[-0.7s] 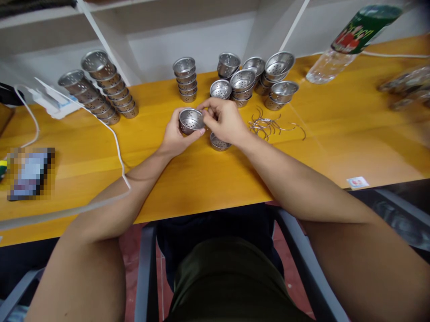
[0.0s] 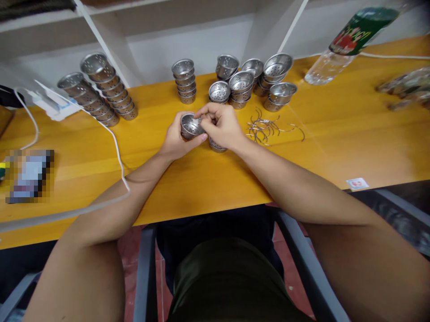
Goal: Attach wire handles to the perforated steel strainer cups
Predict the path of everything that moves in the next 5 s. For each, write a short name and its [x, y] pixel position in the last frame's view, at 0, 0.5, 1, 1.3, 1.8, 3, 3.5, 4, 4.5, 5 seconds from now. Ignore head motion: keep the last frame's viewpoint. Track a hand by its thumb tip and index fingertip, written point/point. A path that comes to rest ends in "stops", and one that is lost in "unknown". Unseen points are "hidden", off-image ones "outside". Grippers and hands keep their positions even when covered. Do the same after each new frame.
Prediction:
perforated steel strainer cup: [191, 126] [189, 126] [189, 125] [190, 126] [189, 124] [236, 57] [248, 70] [243, 75] stops
perforated steel strainer cup: [217, 145] [217, 145] [217, 145] [217, 145] [217, 145] [217, 145] [217, 145] [217, 145] [223, 140] [205, 131]
left hand: [204, 140]/[194, 116] [202, 143]/[193, 116] [202, 140]/[192, 113] [203, 142]/[193, 115] [201, 138]/[189, 113] [196, 132]/[185, 108] [196, 131]/[188, 111] [197, 133]/[191, 115] [216, 163]/[219, 150] [206, 145]/[196, 115]
right hand: [194, 122]/[194, 122] [192, 139]/[198, 131] [191, 140]/[198, 132] [193, 143]/[199, 134] [191, 134]/[193, 121] [205, 116]/[205, 100] [248, 85]/[248, 76] [231, 100]/[234, 89] [255, 112]/[250, 115] [255, 124]/[252, 126]

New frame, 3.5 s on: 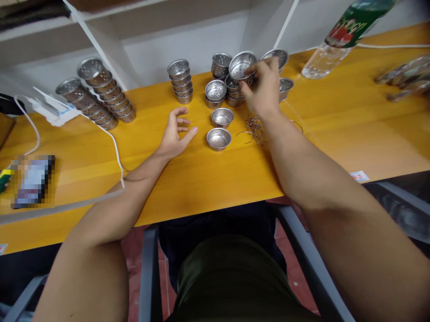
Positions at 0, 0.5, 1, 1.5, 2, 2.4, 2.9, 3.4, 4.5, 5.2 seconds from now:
perforated steel strainer cup: [218, 139] [218, 139] [218, 139] [200, 130] [193, 124] [193, 124] [195, 126] [189, 127] [194, 131] [186, 127]
curved wire handle: hidden hidden hidden [249, 123] [251, 89] [208, 112] [207, 123] [206, 127] [200, 133] [195, 127]
left hand: [194, 131]/[185, 111] [195, 132]/[188, 114] [215, 162]/[217, 149] [204, 144]/[193, 115] [200, 138]/[186, 112] [201, 139]/[188, 113] [203, 143]/[192, 117] [204, 141]/[189, 117] [207, 148]/[195, 119] [197, 135]/[193, 122]
right hand: [244, 83]/[243, 73] [228, 98]/[230, 87] [252, 109]/[247, 112] [253, 121]/[250, 123] [254, 86]/[246, 88] [199, 112]/[206, 113] [194, 117]/[200, 117] [195, 127]/[199, 122] [190, 123]/[198, 122] [194, 131]/[196, 126]

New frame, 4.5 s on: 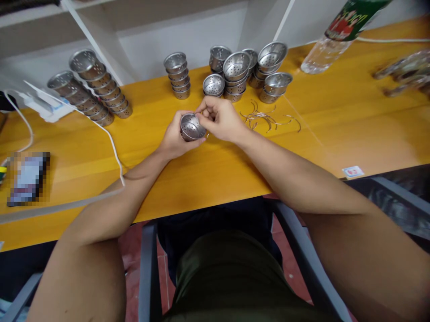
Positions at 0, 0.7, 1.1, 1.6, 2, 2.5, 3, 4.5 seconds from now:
perforated steel strainer cup: [192, 127] [184, 123] [184, 124] [184, 123] [185, 123] [185, 120] [184, 118] [182, 116]
curved wire handle: [198, 129] [192, 123] [191, 125] [190, 124] [190, 124] [190, 116] [190, 111] hidden
left hand: [205, 145]/[193, 115] [195, 131]/[191, 118] [201, 140]/[188, 116] [200, 138]/[189, 115] [200, 139]/[189, 115] [197, 138]/[183, 108] [200, 132]/[183, 106] [197, 133]/[178, 103]
right hand: [188, 119]/[196, 118] [191, 127]/[193, 122] [193, 128]/[195, 122] [191, 129]/[194, 122] [189, 132]/[194, 125] [190, 128]/[189, 112] [194, 123]/[191, 119] [194, 127]/[183, 124]

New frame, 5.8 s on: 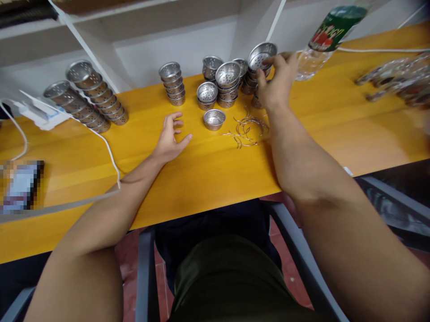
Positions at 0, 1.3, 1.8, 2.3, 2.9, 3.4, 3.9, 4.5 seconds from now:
perforated steel strainer cup: [214, 119] [186, 128] [187, 126] [182, 129] [184, 125] [190, 134] stops
curved wire handle: hidden hidden [226, 136] [221, 125] [203, 118] [198, 123] [197, 123] [198, 131]
left hand: [188, 138]/[181, 116] [195, 143]/[182, 114] [195, 142]/[179, 113] [199, 144]/[181, 117] [197, 136]/[182, 111] [200, 152]/[190, 125] stops
right hand: [260, 70]/[263, 64] [210, 129]/[203, 117] [231, 136]/[232, 139] [221, 128]/[216, 125] [190, 117]/[198, 118] [189, 124]/[193, 123] [190, 123]/[194, 124] [193, 124]/[192, 124]

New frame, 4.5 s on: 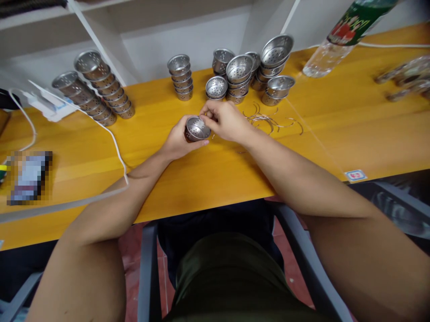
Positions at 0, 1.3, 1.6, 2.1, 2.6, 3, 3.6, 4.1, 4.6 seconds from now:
perforated steel strainer cup: [198, 129] [192, 127] [191, 125] [189, 123] [187, 113] [188, 113] [208, 97] [223, 109] [223, 102]
curved wire handle: [205, 126] [197, 128] [195, 125] [193, 125] [195, 110] hidden hidden hidden hidden
left hand: [208, 145]/[199, 120] [205, 143]/[194, 122] [203, 139]/[194, 118] [202, 138]/[193, 114] [197, 129]/[182, 102] [195, 131]/[182, 101] [195, 128]/[183, 104] [193, 130]/[190, 111] [197, 130]/[190, 112]
right hand: [200, 119]/[199, 120] [196, 132]/[202, 128] [195, 129]/[200, 125] [191, 129]/[198, 126] [193, 120]/[190, 114] [196, 126]/[187, 115] [208, 114]/[206, 108] [231, 117]/[227, 114] [232, 110]/[227, 108]

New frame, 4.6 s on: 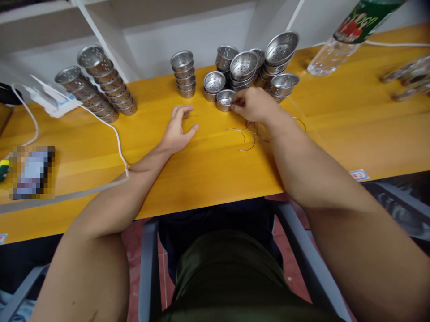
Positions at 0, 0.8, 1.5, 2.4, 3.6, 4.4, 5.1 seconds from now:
stack of steel strainer cups: [185, 84] [184, 83] [189, 119] [171, 106] [162, 89] stops
perforated steel strainer cup: [181, 60] [181, 62] [192, 100] [212, 94] [192, 116] [201, 111] [207, 116]
perforated steel strainer cup: hidden [183, 72] [191, 110] [206, 102] [189, 124] [188, 120] [182, 107]
left hand: [199, 128]/[193, 110] [191, 125]/[181, 104] [202, 130]/[188, 112] [184, 115]/[162, 98] [200, 135]/[192, 112] [204, 136]/[192, 111] [194, 120]/[175, 98]
right hand: [234, 108]/[229, 106] [183, 83]/[180, 62] [179, 116]/[191, 111] [197, 117]/[207, 107] [184, 129]/[196, 124] [191, 126]/[189, 97] [202, 126]/[200, 103]

